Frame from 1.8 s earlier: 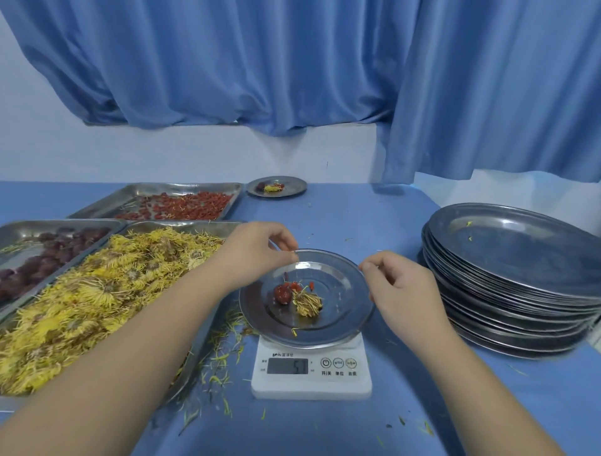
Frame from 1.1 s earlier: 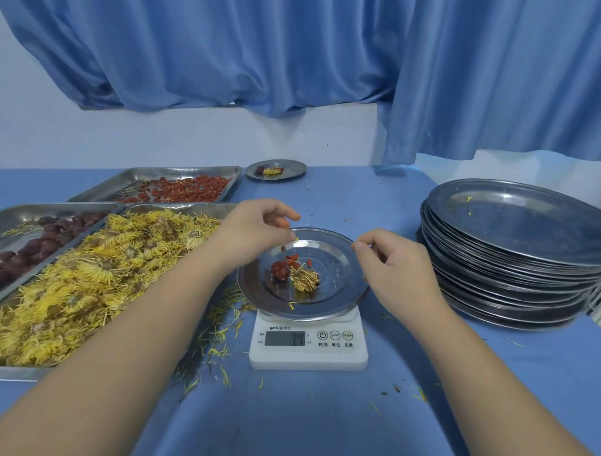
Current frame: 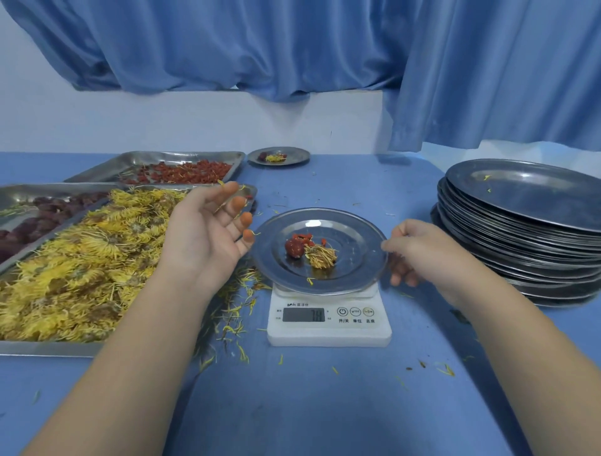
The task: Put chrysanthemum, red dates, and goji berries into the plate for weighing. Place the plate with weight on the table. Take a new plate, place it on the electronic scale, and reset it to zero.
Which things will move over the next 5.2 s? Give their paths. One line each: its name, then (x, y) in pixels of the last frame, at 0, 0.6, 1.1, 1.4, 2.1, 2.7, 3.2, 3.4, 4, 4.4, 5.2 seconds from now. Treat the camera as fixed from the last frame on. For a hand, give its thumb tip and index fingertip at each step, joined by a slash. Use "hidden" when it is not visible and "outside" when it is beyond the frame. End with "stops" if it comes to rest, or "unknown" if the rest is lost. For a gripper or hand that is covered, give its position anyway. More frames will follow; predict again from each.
round steel plate: (319, 251) (317, 189) (285, 175) (275, 177) (268, 181) stops
round steel plate: (531, 195) (531, 195) (531, 195) (531, 195) (531, 195) (531, 195) (531, 195) (515, 189) (421, 174) (334, 227) (330, 247)
pinch of goji berries: (304, 240) (301, 181) (274, 173) hidden hidden (266, 179) stops
left hand: (228, 190)/(239, 187) (189, 187)/(207, 180) (162, 181)/(192, 163) (152, 172)/(188, 154) (183, 168)/(214, 160) (303, 224)/(314, 232) (296, 229)/(310, 230) (295, 230)/(309, 229) (249, 200)/(258, 190) (232, 202)/(236, 187) (231, 207)/(233, 191)
right hand: (384, 245)/(393, 247) (370, 198)/(385, 192) (321, 181)/(312, 173) (305, 180)/(297, 172) (277, 168)/(278, 169) (481, 181)/(485, 184) (552, 222)/(515, 206) (570, 201)/(529, 185) (481, 203)/(483, 201) (384, 264)/(363, 264) (390, 301)/(400, 310)

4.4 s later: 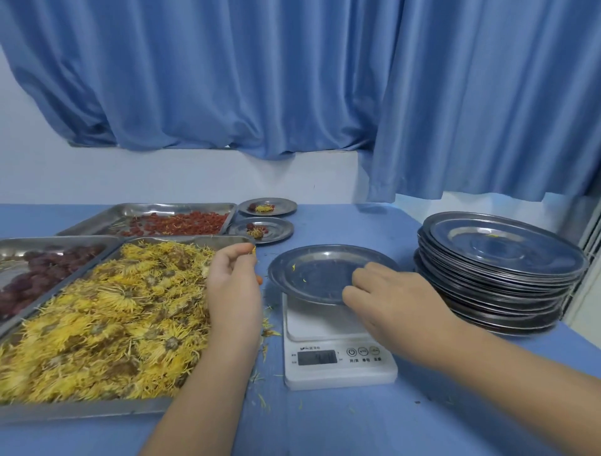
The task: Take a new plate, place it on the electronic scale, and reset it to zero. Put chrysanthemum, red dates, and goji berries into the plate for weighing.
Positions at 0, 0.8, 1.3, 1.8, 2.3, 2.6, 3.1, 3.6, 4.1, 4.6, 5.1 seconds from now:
round steel plate: (333, 274) (333, 292) stops
pale dried chrysanthemum: hidden hidden hidden hidden hidden hidden hidden (216, 263) (258, 240) (320, 292) (320, 292)
left hand: (248, 255)/(253, 241) (246, 258)/(249, 244) (246, 260)/(248, 246) (252, 261)/(255, 248) (248, 260)/(252, 246) (269, 260)/(272, 247) (282, 251)/(284, 238) (210, 273)/(225, 260) (269, 234)/(264, 246) (312, 273)/(307, 273) (125, 244)/(131, 244)
right hand: (384, 306)/(368, 306) (395, 339)/(403, 347) (391, 384)/(374, 355) (383, 384)/(378, 361) (405, 340)/(398, 331) (396, 335)/(393, 329) (402, 303)/(386, 311) (388, 306)/(379, 317) (395, 302)/(384, 311) (394, 311)/(381, 323) (246, 316)/(237, 328)

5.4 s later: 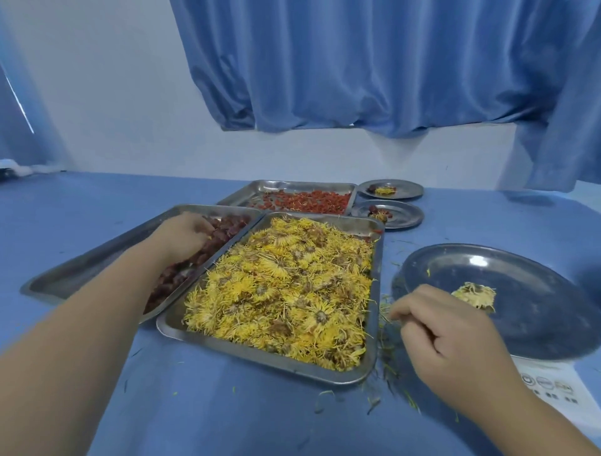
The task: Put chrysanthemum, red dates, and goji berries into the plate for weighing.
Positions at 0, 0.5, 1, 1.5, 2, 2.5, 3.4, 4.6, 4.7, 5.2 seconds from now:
dried red date: hidden hidden (217, 223) (312, 249) (431, 282) (443, 291) stops
pinch of goji berries: hidden hidden hidden hidden hidden hidden hidden (327, 196) (328, 195) (359, 181)
left hand: (203, 234)/(214, 232) (188, 261)/(211, 258) (225, 218)/(229, 215) (422, 256)/(427, 260) (458, 298)/(470, 285) (385, 218)/(390, 219) (335, 208)/(334, 210) (325, 194)/(331, 196) (325, 196)/(332, 196) (359, 179)/(362, 176)
right hand: (413, 316)/(393, 326) (416, 319)/(396, 329) (439, 305)/(415, 314) (553, 275)/(542, 261) (550, 277)/(533, 266) (489, 213)/(475, 207) (470, 187)/(460, 191) (474, 184)/(468, 188) (474, 184)/(470, 189) (491, 167)/(485, 171)

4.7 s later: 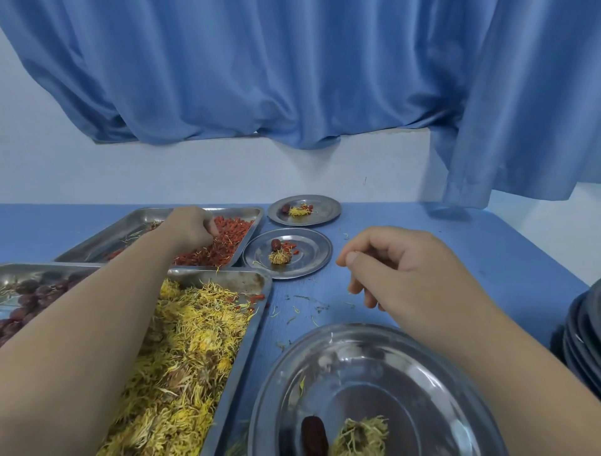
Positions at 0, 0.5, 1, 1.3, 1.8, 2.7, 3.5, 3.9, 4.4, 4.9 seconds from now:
pinch of goji berries: (212, 235) (233, 224) (344, 331) (354, 372) (350, 389) stops
left hand: (205, 238)/(213, 238) (228, 225)/(231, 220) (341, 334)/(355, 325) (371, 352)/(381, 353) (346, 333)/(356, 334) (368, 352)/(370, 340) (318, 361)/(333, 337) (330, 357)/(353, 340) (319, 346)/(330, 341) (257, 367)/(271, 355)
right hand: (348, 256)/(338, 271) (363, 238)/(351, 251) (449, 353)/(440, 384) (520, 455)/outside (524, 442)/outside outside outside outside (520, 446)/outside (502, 428)/(520, 445)

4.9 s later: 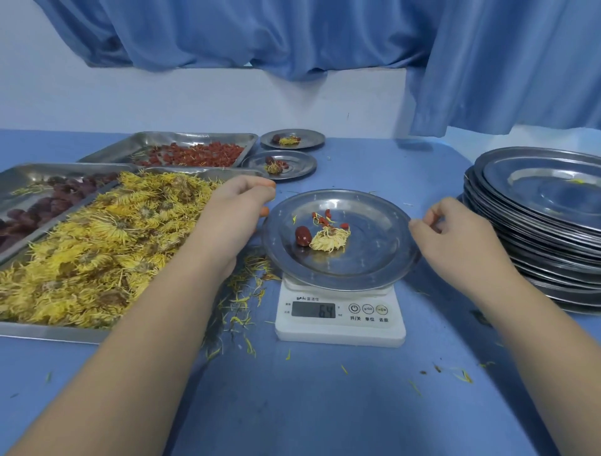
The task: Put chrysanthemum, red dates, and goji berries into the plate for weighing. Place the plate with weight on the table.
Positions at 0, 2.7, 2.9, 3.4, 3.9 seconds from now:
round steel plate: (341, 239) (346, 139) (350, 141) stops
round steel plate: (552, 190) (552, 190) (552, 190) (552, 190) (575, 186)
pale dried chrysanthemum: (330, 239) (341, 140) stops
dried red date: (303, 236) (332, 137) stops
pinch of goji berries: (325, 220) (352, 138) stops
left hand: (269, 186)/(277, 181) (200, 65)/(242, 64) (236, 63)/(280, 72) (292, 110)/(331, 118) (267, 190)/(297, 188)
right hand: (413, 222)/(422, 229) (357, 138)/(364, 138) (344, 101)/(349, 105) (486, 111)/(474, 115) outside/(580, 226)

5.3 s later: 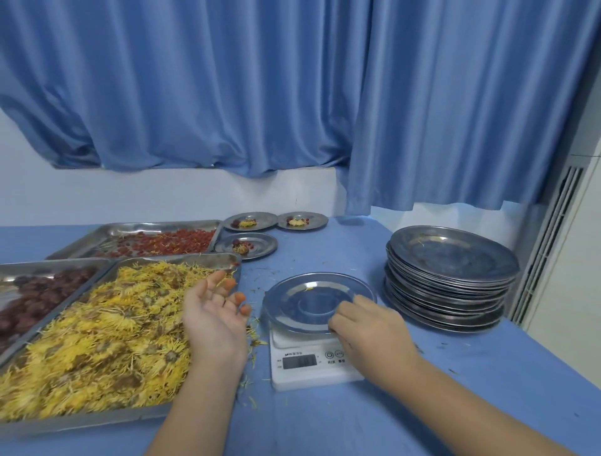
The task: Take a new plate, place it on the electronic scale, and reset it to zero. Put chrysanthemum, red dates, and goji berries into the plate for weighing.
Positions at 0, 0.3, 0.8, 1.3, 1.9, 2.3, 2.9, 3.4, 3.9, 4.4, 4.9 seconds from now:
yellow dried chrysanthemum: hidden hidden hidden hidden hidden hidden hidden (150, 283) (152, 263) (166, 273) (171, 280)
left hand: (207, 281)/(226, 271) (211, 280)/(231, 271) (209, 281)/(228, 273) (220, 279)/(239, 275) (240, 275)/(254, 274) (277, 291)/(287, 288) (172, 257)/(185, 254) (145, 298)/(158, 277) (155, 246)/(142, 261) (158, 266)/(152, 279) (166, 269)/(155, 284)
right hand: (355, 337)/(345, 338) (334, 356)/(336, 345) (357, 354)/(357, 346) (356, 375)/(352, 361) (344, 374)/(347, 360) (332, 294)/(353, 307) (326, 312)/(351, 322) (330, 311)/(356, 321) (331, 309)/(359, 319) stops

